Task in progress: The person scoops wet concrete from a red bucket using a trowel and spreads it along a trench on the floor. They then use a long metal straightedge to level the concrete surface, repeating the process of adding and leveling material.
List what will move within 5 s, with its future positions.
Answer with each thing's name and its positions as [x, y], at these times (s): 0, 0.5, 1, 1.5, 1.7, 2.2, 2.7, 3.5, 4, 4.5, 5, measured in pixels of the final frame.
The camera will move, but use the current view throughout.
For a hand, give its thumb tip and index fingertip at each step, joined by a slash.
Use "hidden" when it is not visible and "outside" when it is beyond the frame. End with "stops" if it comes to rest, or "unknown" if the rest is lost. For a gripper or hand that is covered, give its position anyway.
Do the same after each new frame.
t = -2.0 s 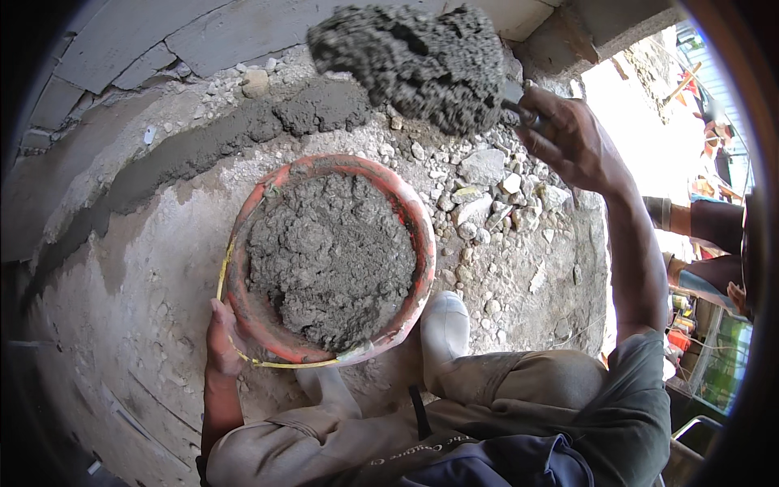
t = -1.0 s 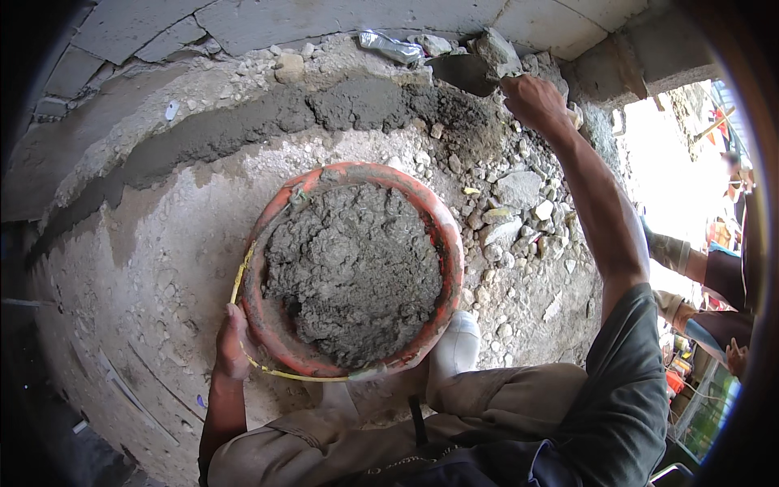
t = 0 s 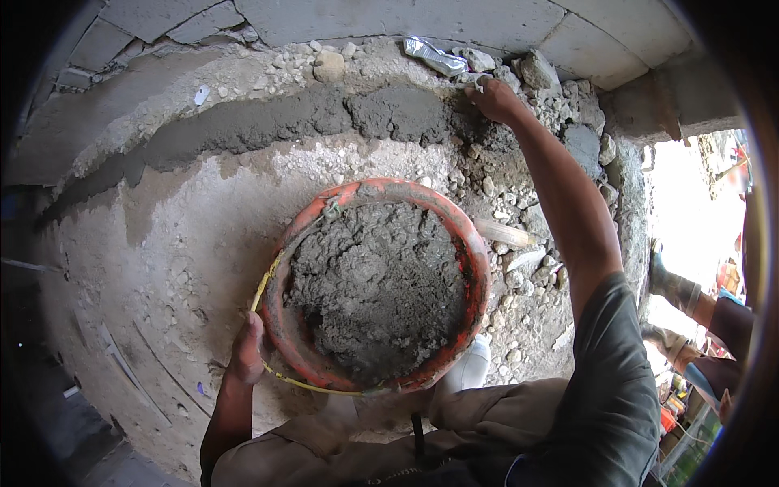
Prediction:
metal trowel with wooden handle: [497, 231] [497, 231] [497, 231] [497, 231] [497, 231] [496, 231] [495, 231] [483, 225] [445, 265] [474, 332] [466, 338]
reddish-brown brick chunk: hidden [474, 94] [471, 76] [534, 123] [500, 133] [199, 316] stops
left hand: [247, 311]/[281, 287] [245, 315]/[281, 295] [244, 315]/[279, 294] [251, 304]/[288, 287] [258, 295]/[298, 280] [264, 301]/[294, 294] [245, 298]/[282, 280] [256, 310]/[285, 307] [283, 316]/[303, 316] [297, 312]/[317, 316] [274, 310]/[297, 323]
right hand: [470, 91]/[483, 91] [457, 89]/[471, 87] [479, 64]/[494, 63] [543, 100]/[560, 101] [493, 122]/[510, 103] [287, 147]/[286, 92] [497, 242]/[503, 212] [580, 251]/[575, 231] [521, 314]/[529, 311] [507, 325]/[499, 318] [503, 335]/[495, 322]

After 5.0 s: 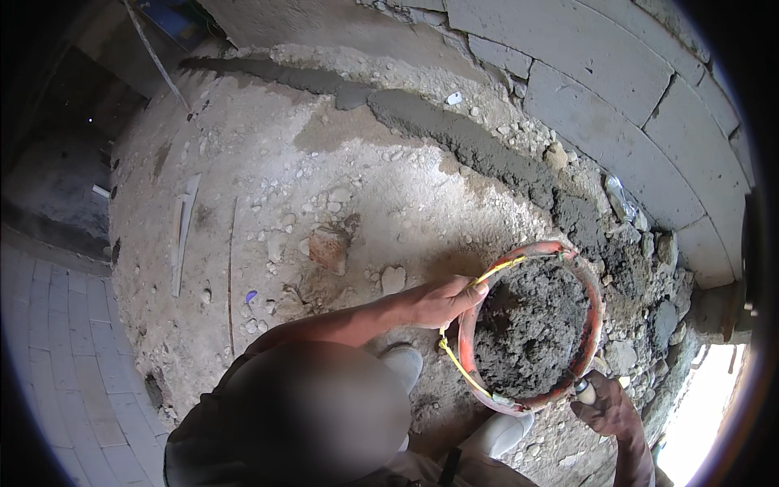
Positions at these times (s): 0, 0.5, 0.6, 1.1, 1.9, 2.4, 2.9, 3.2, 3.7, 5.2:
metal trowel with wooden handle: [579, 382] [614, 380] [632, 384] [686, 304] [648, 288] [661, 315] [610, 265] [666, 328] [625, 322] [661, 263]
left hand: [489, 285]/[475, 309] [461, 262]/[459, 293] [463, 261]/[463, 290] [445, 258]/[453, 276] [447, 262]/[456, 269] [455, 263]/[465, 276] [454, 262]/[465, 271] [460, 262]/[471, 272] [474, 266]/[463, 297] [462, 263]/[462, 296]
right hand: [581, 405]/[587, 389] [603, 416]/[610, 403] [617, 418]/[624, 406] [683, 338]/[689, 333] [633, 312]/[630, 324] [646, 326]/[641, 338] [610, 296]/[609, 302] [651, 345]/[649, 356] [643, 369]/[647, 364] [662, 326]/[668, 320]

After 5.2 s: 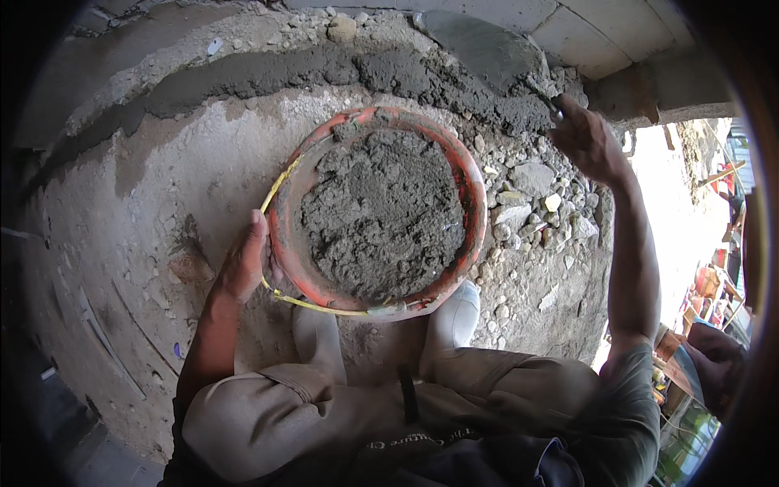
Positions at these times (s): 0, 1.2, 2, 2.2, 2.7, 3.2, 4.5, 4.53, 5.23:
metal trowel with wooden handle: [502, 61] [492, 74] [371, 71] [398, 70] [556, 126] [421, 212] hidden hidden hidden
left hand: [250, 211]/[284, 236] [255, 215]/[293, 222] [261, 226]/[280, 267] [257, 225]/[275, 268] [273, 232]/[280, 246] [229, 418]/[243, 417] [120, 470]/[131, 471] [115, 477]/[125, 476] [48, 399]/[48, 401]
right hand: [553, 131]/[558, 121] [520, 105]/[531, 101] [390, 93]/[396, 95] [417, 88]/[426, 97] [578, 190]/[581, 191] [442, 263]/[446, 235] unknown

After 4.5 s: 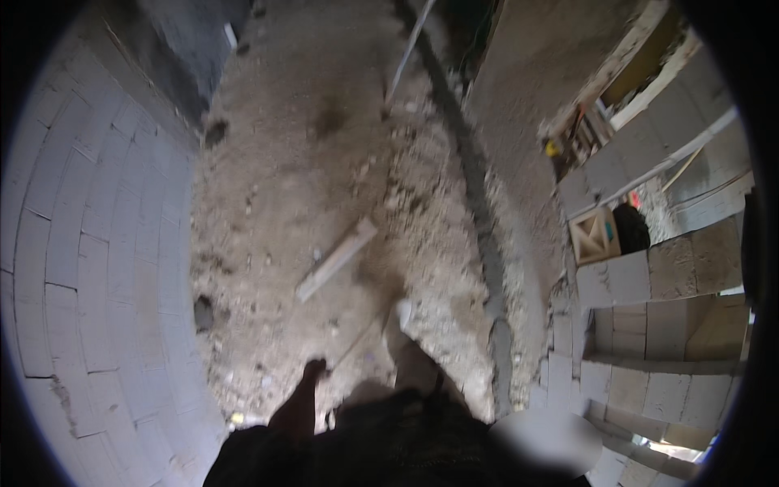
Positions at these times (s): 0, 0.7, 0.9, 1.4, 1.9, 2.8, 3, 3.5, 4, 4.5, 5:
long metal straightedge: [420, 24] [420, 24] [420, 24] outside outside outside outside [421, 2] [420, 41] [450, 100] [478, 170]
left hand: [326, 357]/[327, 361] [328, 209]/[328, 213] [361, 140]/[362, 145] [454, 23]/[448, 20] outside outside outside outside/[424, 6] [409, 21]/[433, 31] [433, 51]/[440, 53] [464, 83]/[472, 83]
right hand: [475, 413]/[474, 416] [500, 264]/[502, 268] [493, 213]/[493, 219] [494, 89]/[494, 94] [508, 67]/[508, 71] [438, 57]/[444, 65] [447, 15]/[456, 14] outside [416, 13]/[431, 12] [466, 61]/[478, 64] [505, 157]/[514, 159]

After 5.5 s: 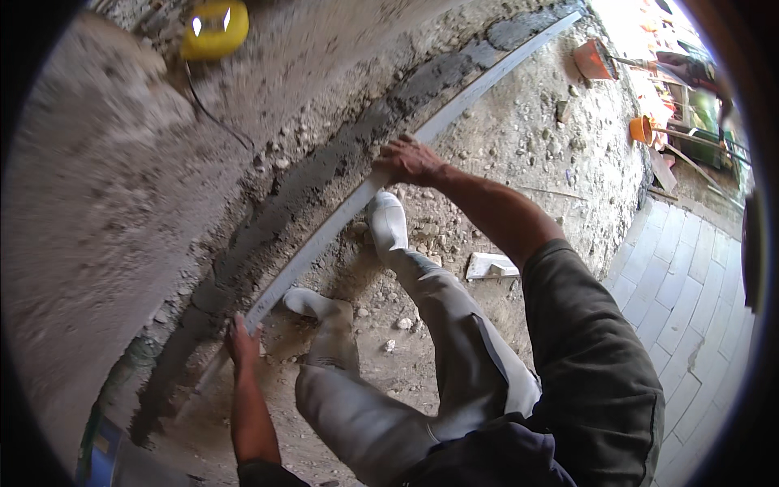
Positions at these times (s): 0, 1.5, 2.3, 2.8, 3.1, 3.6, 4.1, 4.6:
long metal straightedge: [341, 217] [309, 185] [316, 182] [316, 183] [308, 186] [280, 218] [279, 204] [280, 204]
left hand: [258, 328]/[240, 319] [231, 294]/[219, 285] [233, 292]/[220, 282] [230, 295]/[219, 284] [234, 295]/[222, 284] [243, 278]/[232, 268] [234, 263]/[230, 257] [234, 266]/[229, 257]
right hand: [386, 189]/[372, 168] [353, 158]/[344, 141] [362, 151]/[351, 137] [362, 152]/[351, 138] [363, 140]/[352, 127] [380, 127]/[367, 113] [387, 113]/[382, 95] [381, 119]/[375, 104]

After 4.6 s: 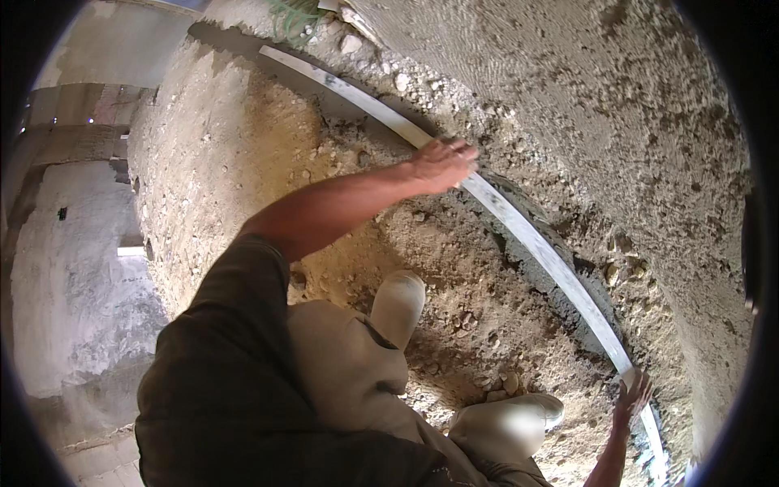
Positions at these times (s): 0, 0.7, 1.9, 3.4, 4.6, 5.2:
long metal straightedge: [548, 258] [554, 259] [566, 271] [559, 268] [556, 273] [559, 276]
left hand: [451, 175]/[465, 165] [460, 176]/[470, 169] [465, 177]/[480, 161] [465, 175]/[473, 167] [457, 182]/[474, 176] [464, 181]/[476, 173]

